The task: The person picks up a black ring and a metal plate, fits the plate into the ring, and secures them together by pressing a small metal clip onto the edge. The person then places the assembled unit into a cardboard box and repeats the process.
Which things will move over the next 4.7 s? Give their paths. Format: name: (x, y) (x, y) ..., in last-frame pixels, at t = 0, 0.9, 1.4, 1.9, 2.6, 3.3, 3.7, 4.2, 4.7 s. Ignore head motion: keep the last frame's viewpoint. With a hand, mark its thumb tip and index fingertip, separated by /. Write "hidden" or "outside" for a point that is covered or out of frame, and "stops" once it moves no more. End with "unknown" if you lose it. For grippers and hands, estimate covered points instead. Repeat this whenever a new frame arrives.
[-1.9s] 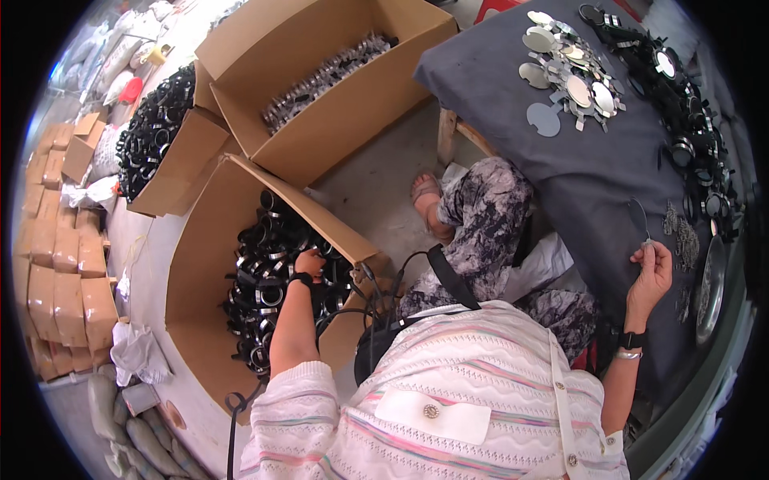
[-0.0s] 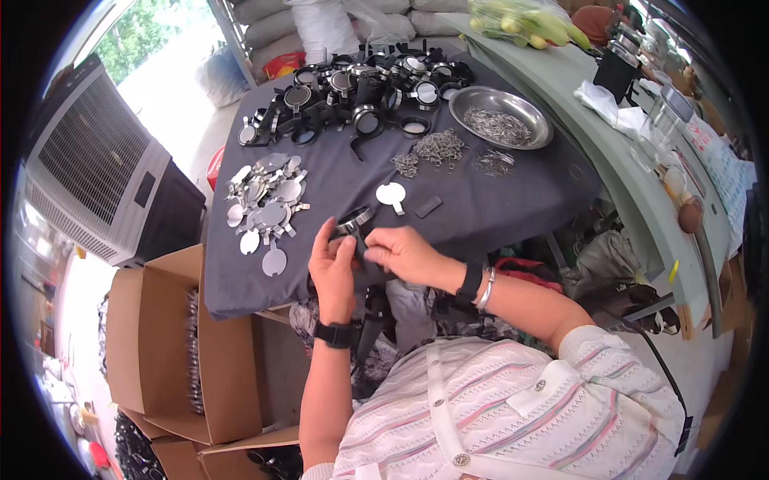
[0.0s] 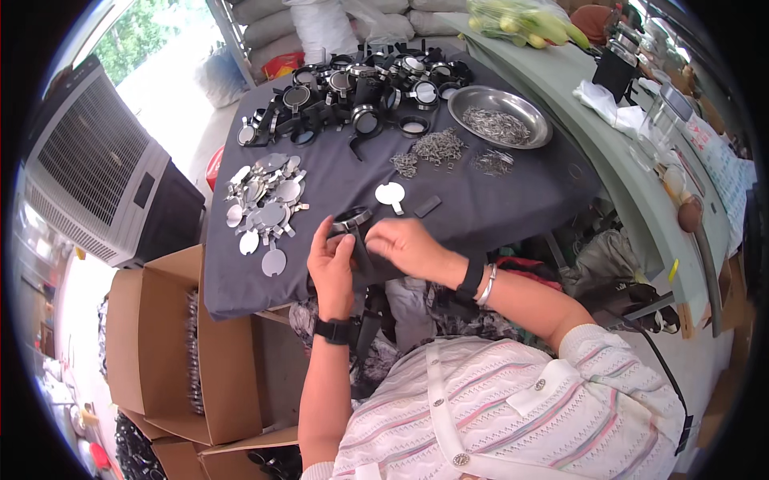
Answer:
black ring with handle: (351, 222) (370, 211) (373, 216) (369, 209) (369, 206) (372, 204) (371, 204) (372, 206) (371, 212)
round metal plate with tab: (389, 194) (365, 193) (363, 200) (368, 201) (369, 201) (373, 199) (371, 199) stops
small wire spring clip: hidden hidden hidden hidden hidden hidden (447, 170) (377, 206) (367, 211)
left hand: (350, 237)/(331, 218) (381, 226)/(354, 198) (381, 229)/(368, 205) (380, 227)/(374, 209) (366, 218)/(370, 210) stops
right hand: (374, 246)/(378, 237) (384, 202)/(385, 196) (384, 215)/(382, 206) (381, 222)/(380, 214) (453, 164)/(451, 162) (453, 174)/(452, 169) (454, 178)/(459, 174) (384, 208)/(389, 204) (376, 211)/(381, 207)

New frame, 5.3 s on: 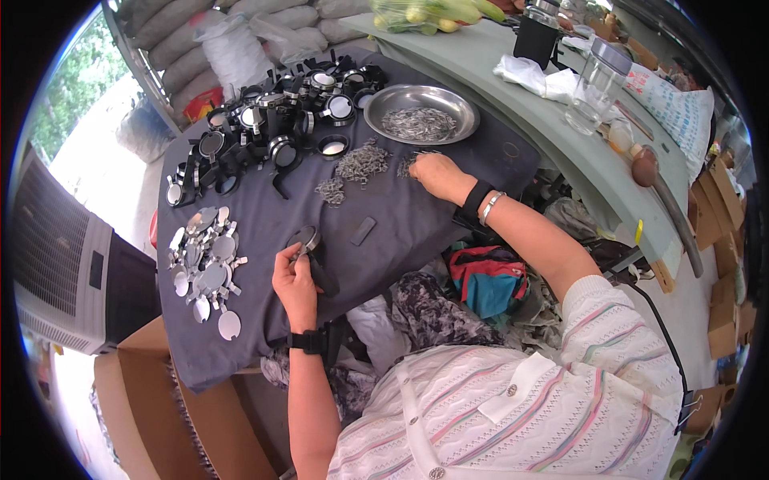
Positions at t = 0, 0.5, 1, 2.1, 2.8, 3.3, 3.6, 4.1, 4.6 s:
black ring with handle: (305, 241) (307, 241) (306, 242) (305, 247) (305, 246) (301, 247) (298, 247) (308, 251) (299, 260)
round metal plate with tab: (303, 238) (305, 236) (304, 235) (300, 239) (301, 239) (298, 241) (296, 242) (307, 245) (297, 255)
small flat dark bar: (362, 230) (362, 230) (362, 230) (362, 230) (362, 230) (362, 230) (362, 230) (328, 234) (297, 257)
left hand: (302, 255)/(303, 247) (304, 251)/(305, 244) (304, 253)/(305, 246) (301, 253)/(303, 245) (298, 254)/(301, 246) (298, 256)/(300, 246) (285, 262)/(285, 260) (287, 261)/(287, 263) (293, 268)/(295, 271)
right hand: (420, 174)/(420, 177) (411, 175)/(410, 171) (323, 242)/(320, 245) (312, 240)/(310, 233) (311, 248)/(312, 233) (305, 248)/(305, 236) (347, 232)/(343, 220) (343, 242)/(332, 234) (309, 265)/(306, 254)

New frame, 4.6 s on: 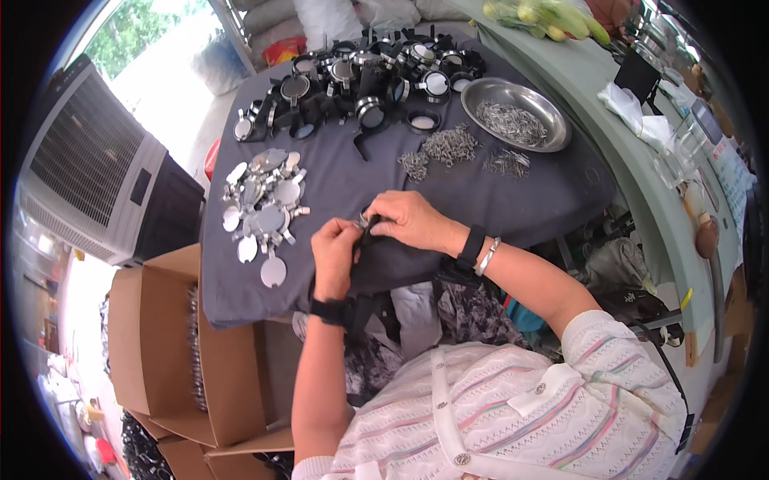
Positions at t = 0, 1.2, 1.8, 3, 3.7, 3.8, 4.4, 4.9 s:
black ring with handle: (365, 224) (281, 67) hidden hidden hidden hidden hidden hidden
round metal plate with tab: (364, 220) (281, 63) hidden hidden hidden hidden hidden hidden
black ring with handle: hidden hidden hidden hidden (203, 315) (276, 253) (363, 215) (377, 219)
small flat dark bar: (371, 223) (425, 219) (431, 221) (441, 208) (425, 222) (433, 224) (440, 212) (440, 212)
left hand: (357, 231)/(359, 235) (272, 77)/(274, 81) (192, 311)/(198, 308) (307, 434)/(312, 432) (222, 342)/(203, 322) (281, 285)/(265, 258) (380, 236)/(361, 210) (384, 236)/(369, 215)
right hand: (376, 233)/(376, 221) (421, 230)/(430, 223) (433, 223)/(432, 218) (448, 207)/(445, 190) (425, 224)/(426, 214) (433, 227)/(434, 218) (452, 177)/(452, 170) (316, 208)/(313, 199)

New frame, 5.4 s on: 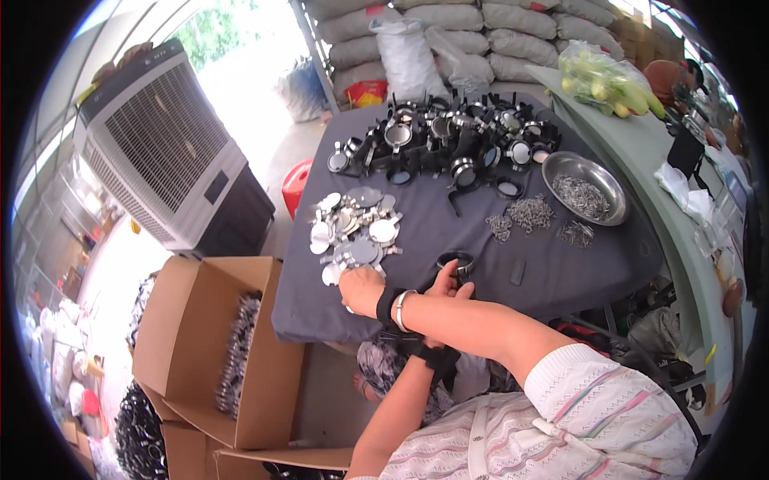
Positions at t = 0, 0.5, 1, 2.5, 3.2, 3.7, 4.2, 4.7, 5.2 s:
round metal plate with tab: (401, 267) (453, 225) (509, 277) (454, 257) stops
tangled clump of wire springs: (529, 214) (529, 214) (529, 214) (529, 214) (529, 214) (515, 216) (503, 184) (495, 216) (489, 222)
left hand: (473, 286)/(457, 261) (476, 282)/(460, 258) (461, 282)/(450, 258) (454, 278)/(454, 264) unknown
right hand: (347, 284)/(353, 284) (457, 228)/(452, 212) (517, 302)/(512, 294) (465, 275)/(466, 272) (515, 242)/(515, 240) (525, 219)/(514, 206) (513, 184)/(507, 168) (503, 203)/(489, 194) (494, 209)/(485, 206)

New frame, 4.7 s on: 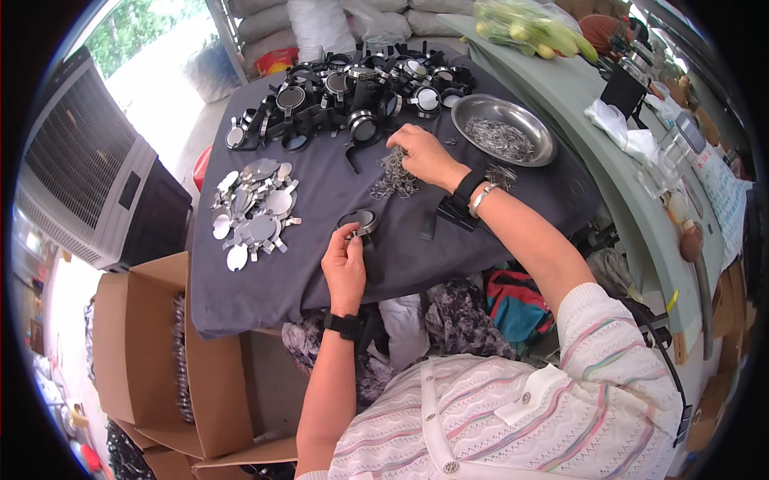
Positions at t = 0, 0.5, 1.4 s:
right hand: (407, 153)/(390, 145) (397, 161)/(388, 158) (389, 178)/(389, 177)

